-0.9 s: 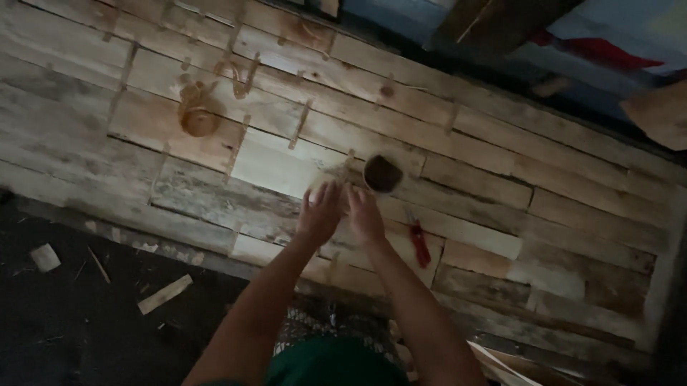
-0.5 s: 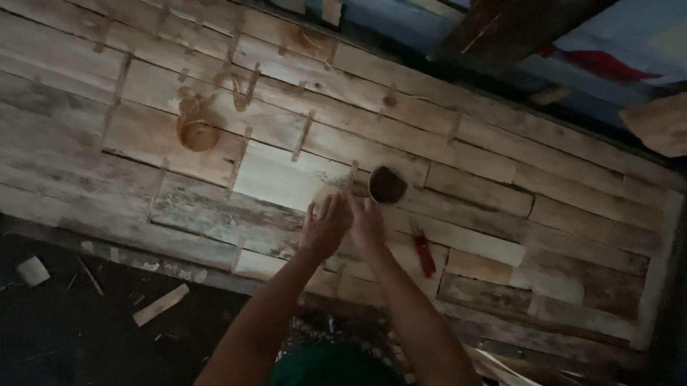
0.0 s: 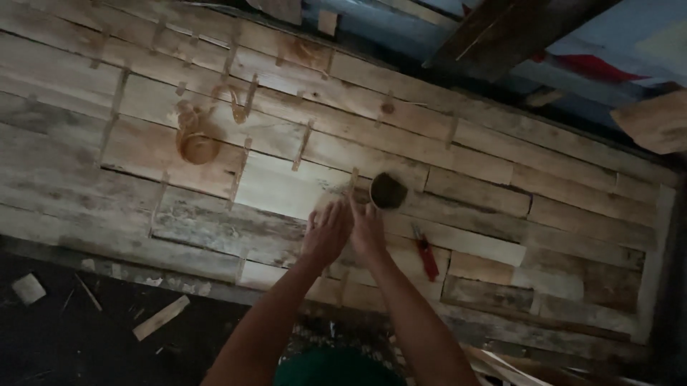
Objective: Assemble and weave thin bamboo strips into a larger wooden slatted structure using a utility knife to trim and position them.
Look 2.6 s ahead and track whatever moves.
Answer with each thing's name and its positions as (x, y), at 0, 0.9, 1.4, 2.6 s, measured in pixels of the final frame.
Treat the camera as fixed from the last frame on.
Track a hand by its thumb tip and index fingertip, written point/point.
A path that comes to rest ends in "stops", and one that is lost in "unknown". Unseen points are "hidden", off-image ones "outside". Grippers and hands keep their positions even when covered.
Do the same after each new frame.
left hand: (345, 234)/(346, 208) (344, 213)/(351, 187) (351, 207)/(354, 181) (342, 202)/(354, 177)
right hand: (356, 221)/(351, 193) (355, 227)/(357, 205) (355, 233)/(357, 207) (357, 236)/(346, 210)

